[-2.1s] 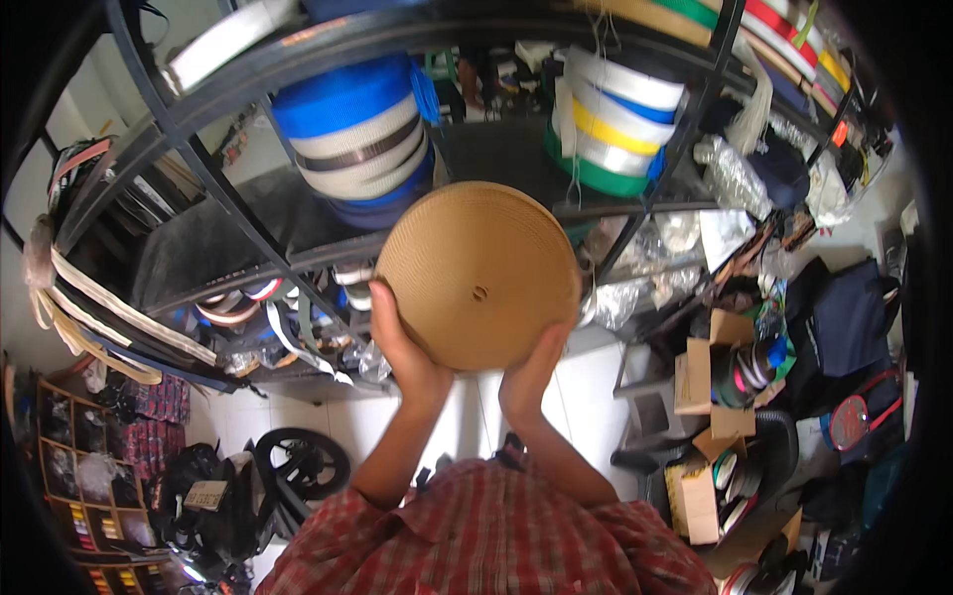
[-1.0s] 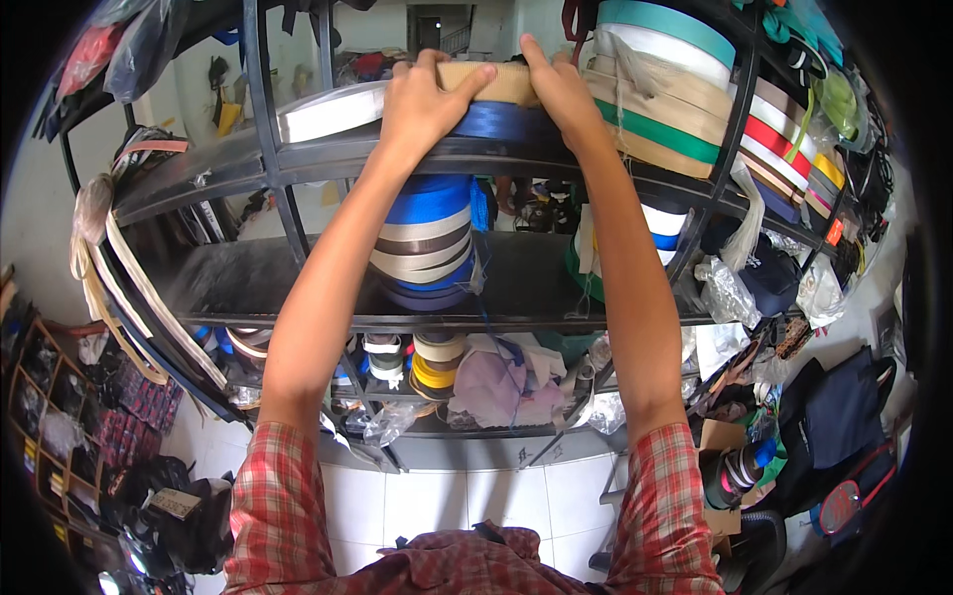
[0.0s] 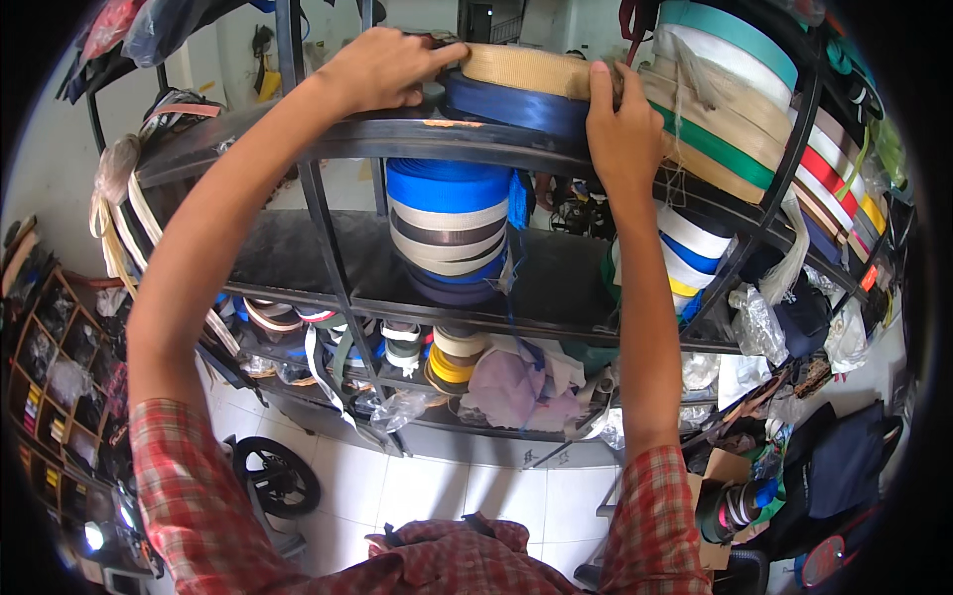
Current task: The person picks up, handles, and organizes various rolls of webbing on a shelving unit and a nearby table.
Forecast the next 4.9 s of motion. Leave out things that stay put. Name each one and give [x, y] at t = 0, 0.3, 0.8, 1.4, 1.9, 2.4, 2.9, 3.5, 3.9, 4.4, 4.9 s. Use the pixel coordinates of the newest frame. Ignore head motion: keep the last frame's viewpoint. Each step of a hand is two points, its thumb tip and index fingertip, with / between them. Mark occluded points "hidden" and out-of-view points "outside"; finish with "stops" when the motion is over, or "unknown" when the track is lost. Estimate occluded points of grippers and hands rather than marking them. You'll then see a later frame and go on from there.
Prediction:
tan webbing roll: [526, 71] [533, 68] [539, 69] [539, 73] [536, 72] [536, 71] [551, 85] stops
white webbing roll: [414, 54] [453, 33] [532, 1] [571, 34] [544, 34] [550, 45] stops
left hand: [411, 89]/[445, 51] [378, 51]/[404, 31] [504, 13]/outside [551, 41]/[576, 5] [530, 30]/[471, 17] [466, 31]/[415, 2] [418, 432]/[421, 432] [525, 498]/[500, 515] outside outside unknown
right hand: [596, 67]/[618, 68] [589, 67]/[609, 68] [601, 78]/[620, 76] [605, 85]/[630, 77] [590, 85]/[618, 74] [597, 92]/[618, 83] [587, 330]/[596, 303] outside outside unknown

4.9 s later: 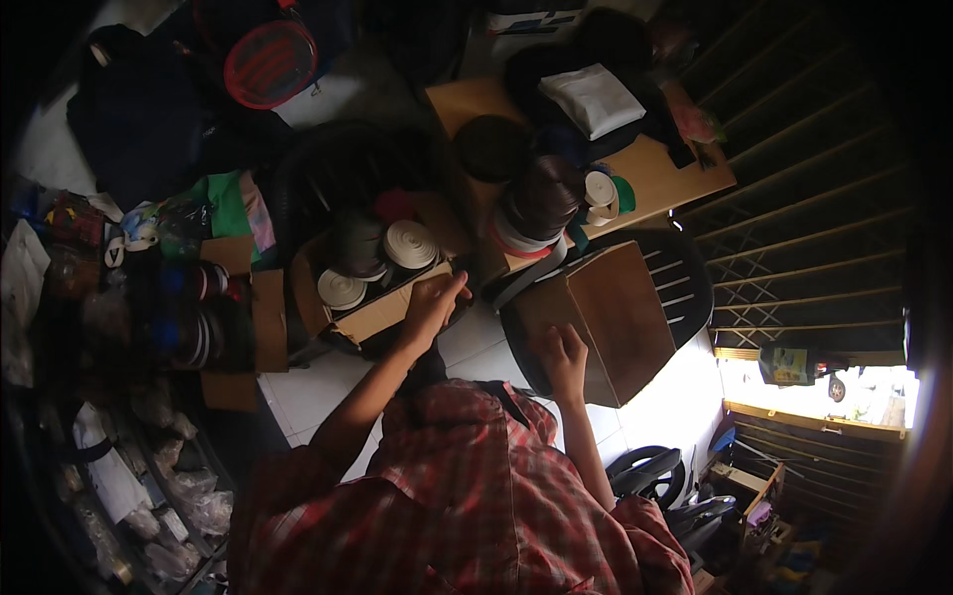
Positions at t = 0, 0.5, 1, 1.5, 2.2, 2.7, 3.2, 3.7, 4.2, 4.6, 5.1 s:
olive green webbing roll: [491, 147] [486, 142] [484, 145] [470, 115] [317, 178] [350, 326] [410, 418] outside outside outside hidden
left hand: [463, 278]/[465, 295] [476, 166]/[477, 176] [473, 159]/[451, 175] [449, 118]/[432, 121] [299, 209]/[278, 191] [352, 361]/[315, 334] [318, 467]/[306, 416] outside outside outside unknown
right hand: [553, 328]/[542, 330] [562, 269]/[552, 270] [592, 221]/[579, 224] [596, 197]/[589, 193] [446, 190]/[438, 154] [381, 336]/[358, 300] [432, 319]/[403, 278] [345, 576]/[309, 553] outside outside unknown

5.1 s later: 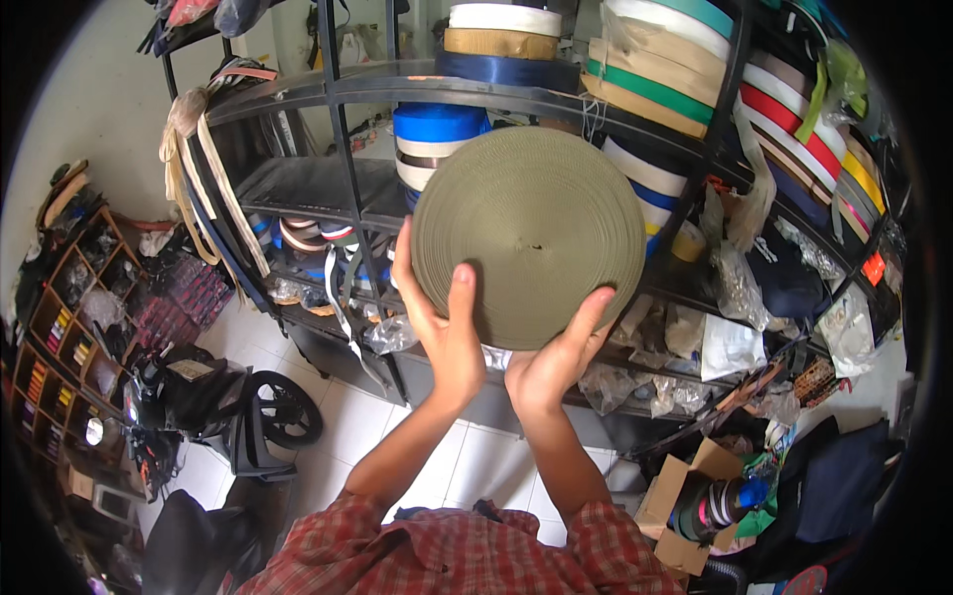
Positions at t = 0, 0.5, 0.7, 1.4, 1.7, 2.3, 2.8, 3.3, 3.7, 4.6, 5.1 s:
tan webbing roll: [500, 45] [500, 45] [497, 42] [497, 46] [496, 44] [504, 39] [506, 36] [552, 52] [532, 51] [538, 24] [574, 40]
white webbing roll: [505, 19] [505, 19] [505, 19] [495, 18] [503, 15] [496, 15] [494, 8] [556, 23] [550, 24] outside [624, 7]
olive green webbing roll: [527, 238] outside outside [419, 6] [422, 22] [404, 48] [397, 58] [421, 41] [470, 17] [418, 28] [481, 21]
left hand: [451, 261]/[409, 225] outside outside [372, 15]/[388, 9] [354, 27]/[368, 25] [340, 51]/[355, 50] [333, 65]/[351, 60] [361, 43]/[378, 40] [417, 15]/[434, 9] [355, 21]/[371, 17] outside
right hand: [615, 294]/[606, 264] [569, 40]/[577, 39] [519, 33]/[574, 4] [491, 47]/[551, 6] [515, 46]/outside [527, 46]/[479, 38] [533, 36]/[494, 25] outside/[583, 4] [563, 3]/[564, 16] outside [685, 16]/[691, 15]

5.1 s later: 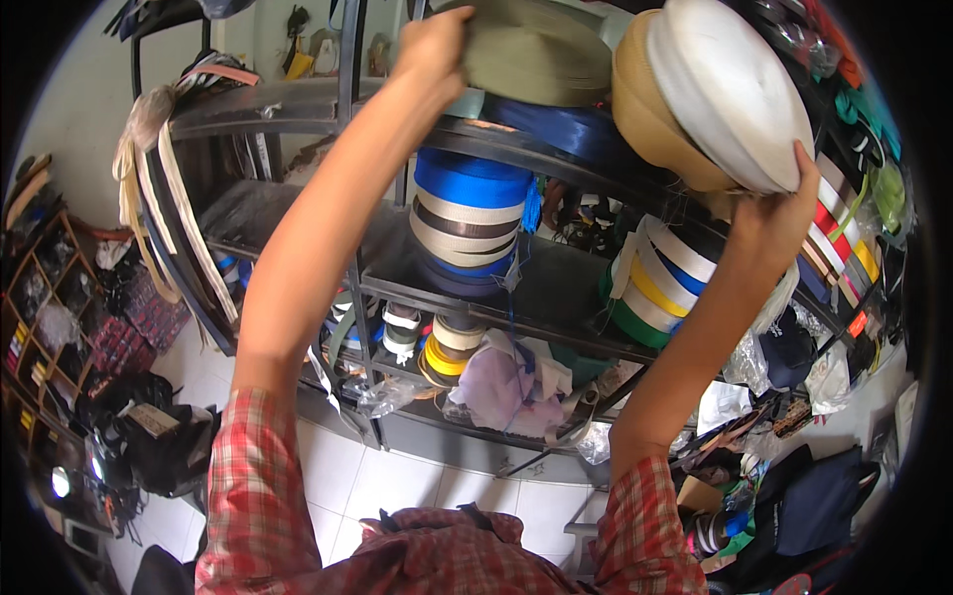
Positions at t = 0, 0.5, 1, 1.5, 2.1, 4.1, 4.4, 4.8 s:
tan webbing roll: [663, 112] [671, 124] [621, 95] [616, 88] [601, 66] [588, 75] [583, 74] [562, 64]
white webbing roll: [730, 92] [730, 102] [678, 69] [667, 61] [639, 38] [600, 48] [597, 52] [560, 37]
olive green webbing roll: [536, 52] [557, 79] [534, 88] [529, 85] [579, 100] stops
left hand: [465, 5]/[471, 6] [520, 21]/[499, 37] [522, 34]/[502, 53] [489, 40]/[479, 68] [497, 4]/[487, 12] [583, 74]/[588, 12] [591, 68]/[589, 10] outside/[473, 1]
right hand: [799, 135]/[790, 123] [797, 147]/[780, 134] [752, 92]/[737, 91] [736, 75]/[723, 77] [702, 44]/[692, 49] [670, 105]/[671, 107] [699, 139]/[693, 146] [699, 151]/[693, 160]

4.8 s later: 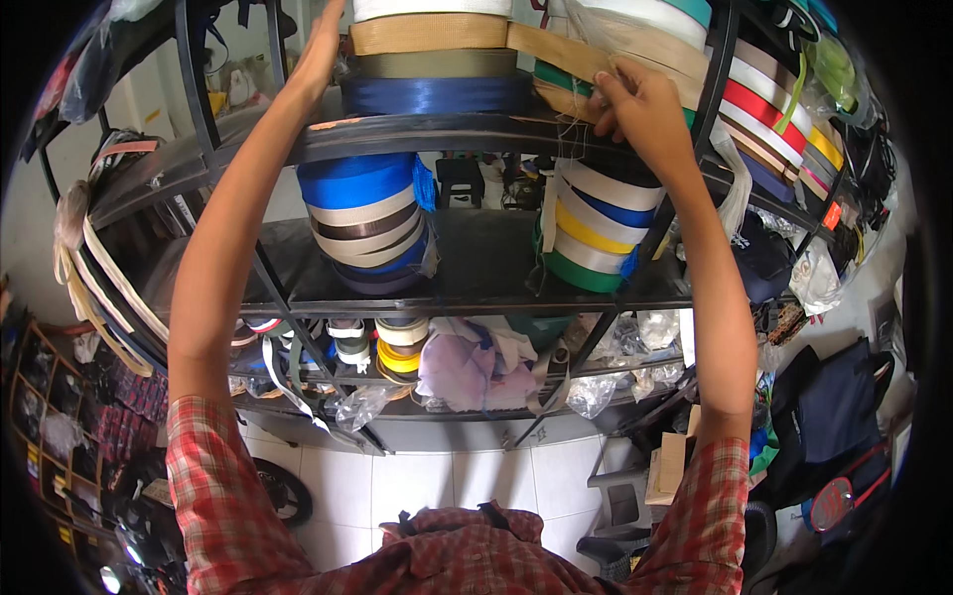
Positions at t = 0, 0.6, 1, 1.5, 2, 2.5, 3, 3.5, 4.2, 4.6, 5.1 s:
tan webbing roll: [432, 34] [466, 35] [439, 44] hidden hidden hidden hidden hidden hidden hidden hidden
white webbing roll: [432, 7] [479, 12] hidden hidden hidden hidden hidden hidden hidden hidden hidden
bright blue webbing roll: [357, 181] [357, 181] [357, 181] [357, 181] [358, 180] [408, 248] [470, 385] [436, 442] [513, 385] [510, 416] [515, 422]
cream webbing roll: [362, 213] [362, 213] [362, 213] [362, 213] [362, 213] [362, 213] [362, 213] [362, 213] [362, 213] [376, 191] [474, 187]
stack of brown, blue and navy webbing rolls: [372, 256] [372, 256] [372, 256] [372, 256] [372, 256] [372, 256] [372, 256] [372, 256] [372, 256] [392, 253] [482, 256]
left hand: outside/[336, 1] outside/[403, 11] [392, 0]/[419, 15] [332, 229]/[302, 204] [357, 203]/[314, 175] [434, 326]/[351, 242] [421, 385]/[425, 361] [420, 447]/[414, 412] [345, 316]/[348, 290] [316, 207]/[338, 198] [410, 204]/[418, 203]
right hand: [602, 78]/[601, 90] [564, 74]/[563, 90] [440, 75]/[443, 55] [471, 274]/[461, 266] [408, 153]/[423, 147] [512, 272]/[521, 243] [528, 418]/[545, 394] [535, 447]/[534, 437] [564, 384]/[552, 374] [561, 409]/[547, 401] [568, 416]/[554, 409]

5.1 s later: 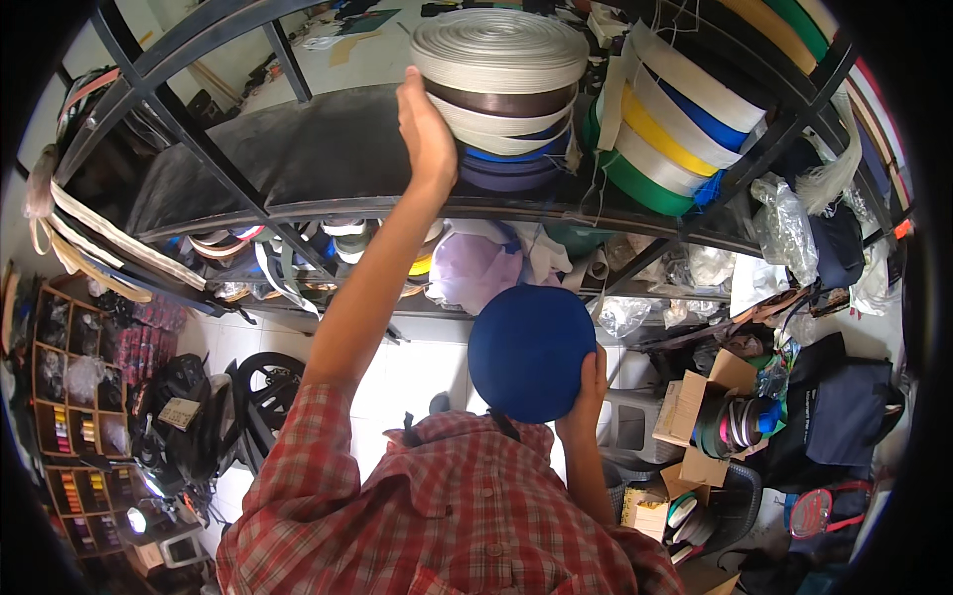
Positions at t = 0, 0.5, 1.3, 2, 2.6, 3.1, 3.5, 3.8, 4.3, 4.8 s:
bright blue webbing roll: [532, 354] [484, 304] [356, 138] [374, 142] stops
cream webbing roll: [499, 54] [546, 58] [546, 58] [543, 54] [527, 46] [517, 75] [597, 65] [607, 63] [608, 71] [607, 82]
left hand: [408, 73]/[423, 73] [350, 190]/[363, 154] [369, 182]/[310, 141] [495, 23]/[476, 52] [494, 25]/[467, 34] [458, 42]/[442, 32] [467, 37]/[454, 51] [465, 49]/[460, 47] [451, 23]/outside [470, 12]/[476, 0]
right hand: [594, 352]/[579, 338] [566, 301]/[552, 287] [416, 165]/[448, 160] [599, 126]/[622, 103] [576, 41]/[585, 64] [578, 58]/[610, 79] [672, 85]/[657, 76] [681, 85]/[661, 75] [685, 99]/[668, 86] [688, 112]/[666, 94]

